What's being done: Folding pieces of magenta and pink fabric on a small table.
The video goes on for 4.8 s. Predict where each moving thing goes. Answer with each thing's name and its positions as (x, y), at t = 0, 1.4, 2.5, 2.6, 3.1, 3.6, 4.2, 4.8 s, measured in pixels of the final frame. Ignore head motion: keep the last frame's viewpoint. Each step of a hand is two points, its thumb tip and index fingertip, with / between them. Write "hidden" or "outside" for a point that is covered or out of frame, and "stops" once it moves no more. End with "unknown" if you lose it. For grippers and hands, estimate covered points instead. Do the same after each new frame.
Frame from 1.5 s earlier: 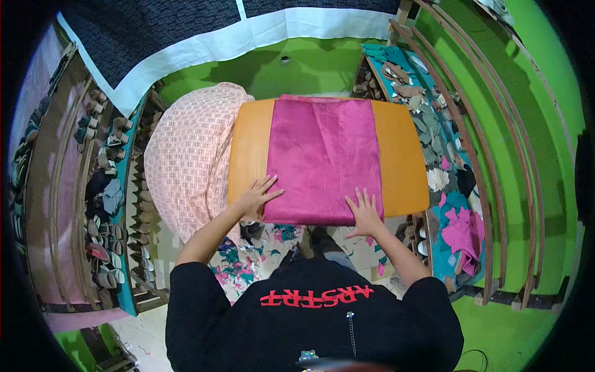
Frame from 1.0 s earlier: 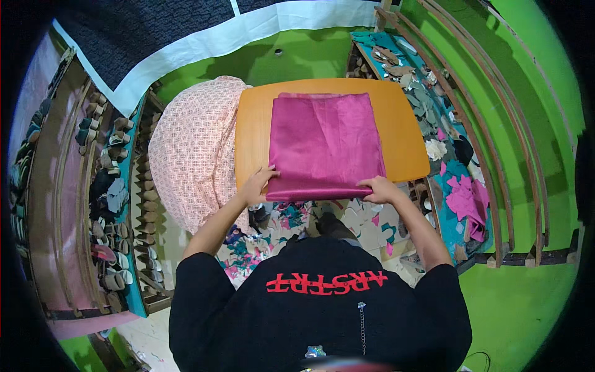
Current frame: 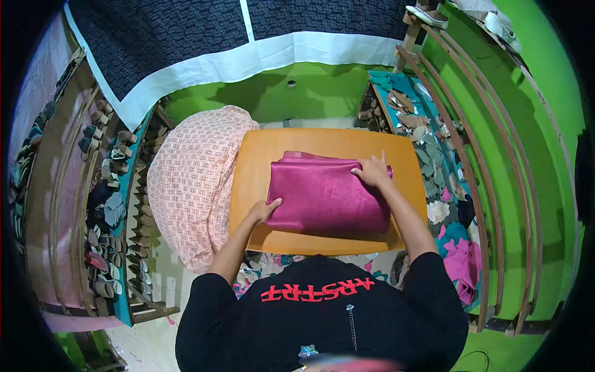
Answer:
magenta satin fabric: (329, 194) (333, 184) (336, 183) (335, 183) (328, 190) (330, 194) (329, 197) (322, 192)
left hand: (281, 202)/(272, 213) (338, 172)/(337, 153) (300, 172)/(283, 157) (296, 174)/(272, 167) (282, 188)/(281, 187) (286, 199)/(272, 192) (325, 222)/(322, 200) (298, 206)/(283, 200)
right hand: (352, 172)/(359, 163) (356, 161)/(366, 156) (370, 184)/(391, 176) (371, 190)/(393, 189) (371, 197)/(375, 194) (371, 204)/(380, 194) (351, 210)/(366, 195) (351, 210)/(365, 207)

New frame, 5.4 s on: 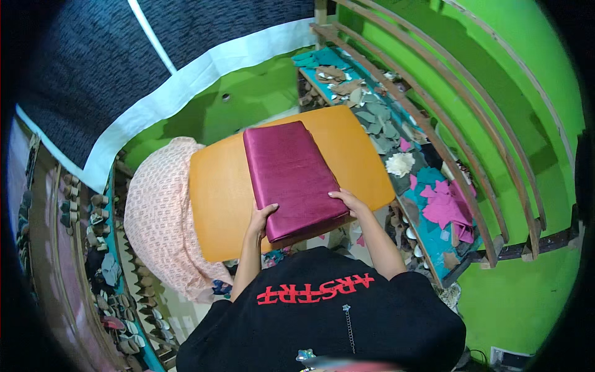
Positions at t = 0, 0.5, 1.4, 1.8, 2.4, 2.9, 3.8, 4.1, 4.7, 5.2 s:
magenta satin fabric: (292, 179) (426, 137) (462, 163) (458, 164) (490, 206) (489, 216) (494, 224) (495, 228) (491, 224) (491, 224)
left hand: (276, 205)/(270, 195) (391, 147)/(384, 131) (439, 189)/(457, 165) (427, 184)/(452, 185) (464, 230)/(478, 233) (450, 229)/(472, 228) (456, 236)/(475, 232) (456, 238)/(476, 234) (401, 195)/(409, 182) (262, 213)/(250, 199)
right hand: (329, 195)/(327, 193) (437, 177)/(440, 166) (466, 183)/(481, 187) (466, 179)/(480, 185) (499, 225)/(509, 225) (476, 215)/(486, 216) (481, 232)/(494, 234) (482, 237)/(494, 240) (432, 179)/(448, 165) (274, 203)/(272, 183)

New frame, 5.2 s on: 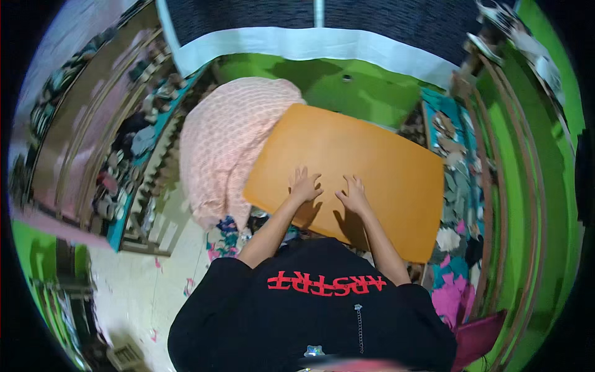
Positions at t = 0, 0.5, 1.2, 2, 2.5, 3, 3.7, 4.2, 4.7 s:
pale pink lace fabric: (226, 144) (215, 137) (207, 130) (204, 130) (235, 100) (291, 111) (328, 137) (319, 165) (299, 168)
left hand: (321, 195)/(319, 176) (244, 178)/(231, 167) (212, 157)/(214, 154) (244, 169)/(222, 147) (252, 121)/(259, 101) (326, 137)/(339, 128) (348, 150)/(348, 143) (347, 212)/(338, 217) (276, 180)/(268, 166)
right hand: (337, 194)/(347, 177) (257, 192)/(259, 173) (257, 179)/(258, 161) (273, 101)/(273, 98) (368, 83)/(368, 84) (411, 180)/(414, 170) (382, 219)/(384, 212) (344, 197)/(362, 161) (330, 160)/(333, 133)

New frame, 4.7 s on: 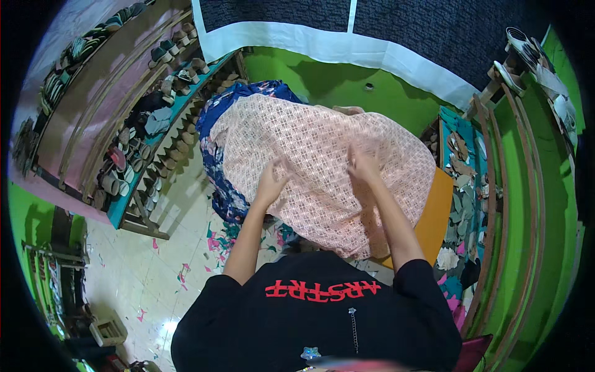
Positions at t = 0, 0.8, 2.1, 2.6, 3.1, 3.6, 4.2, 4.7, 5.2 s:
pale pink lace fabric: (321, 172) (331, 167) (337, 171) (344, 171) (367, 171) (342, 178) (330, 181) (346, 178) (364, 142)
left hand: (293, 180)/(286, 165) (315, 188)/(323, 178) (301, 140)/(289, 130) (307, 69)/(309, 68) (404, 91)/(409, 79) (328, 215)/(337, 199) (343, 175)/(339, 171) (308, 127)/(306, 125) (338, 16)/(345, 16)
right hand: (347, 167)/(353, 140) (361, 160)/(364, 163) (351, 220)/(352, 220) (337, 212)/(341, 211) (347, 207)/(354, 201) (360, 202)/(356, 195) (362, 177)/(388, 154) (379, 188)/(395, 178) (427, 165)/(447, 166)

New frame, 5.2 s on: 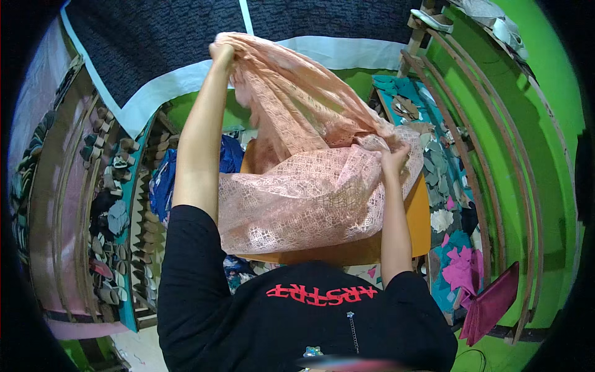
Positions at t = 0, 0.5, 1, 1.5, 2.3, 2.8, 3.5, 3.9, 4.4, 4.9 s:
pale pink lace fabric: (311, 163) (318, 191) (329, 215) (332, 228) (322, 214) (322, 210) (321, 207) (331, 207) (329, 203) (317, 199)
left hand: (232, 41)/(239, 39) (277, 131)/(264, 112) (290, 237)/(285, 218) (317, 285)/(316, 277) (304, 237)/(302, 233) (296, 193)/(279, 171) (318, 240)/(318, 235) (278, 189)/(267, 172) (245, 172)/(240, 174) (198, 138)/(185, 141)
right hand: (384, 151)/(404, 143) (378, 197)/(374, 184) (406, 211)/(412, 215) (376, 200)/(392, 175) (361, 141)/(359, 145) (358, 114)/(358, 110) (340, 135)/(346, 116) (379, 174)/(404, 142) (405, 200)/(428, 182) (408, 204)/(420, 193)

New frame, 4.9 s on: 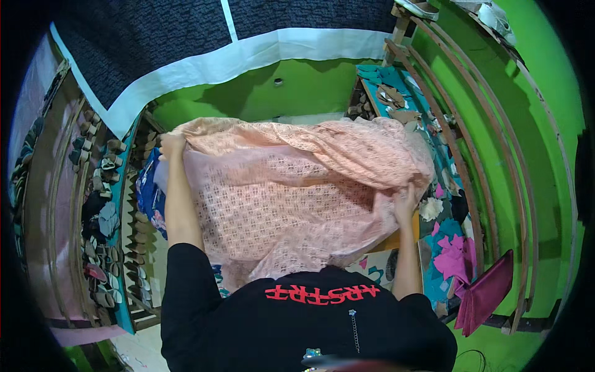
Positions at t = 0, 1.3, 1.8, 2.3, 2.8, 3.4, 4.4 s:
pale pink lace fabric: (302, 191) (337, 188) (314, 197) (302, 206) (277, 221) (288, 240) (302, 286)
left hand: (184, 132)/(171, 135) (341, 150)/(336, 141) (339, 266)/(336, 235) (255, 272)/(251, 272) (300, 304)/(284, 275) (325, 296)/(325, 292) (211, 310)/(215, 294)
right hand: (396, 195)/(409, 183) (407, 244)/(417, 242) (407, 207)/(401, 204) (407, 214)/(400, 211) (359, 250)/(349, 244) (347, 289)/(334, 279) (386, 307)/(379, 299)

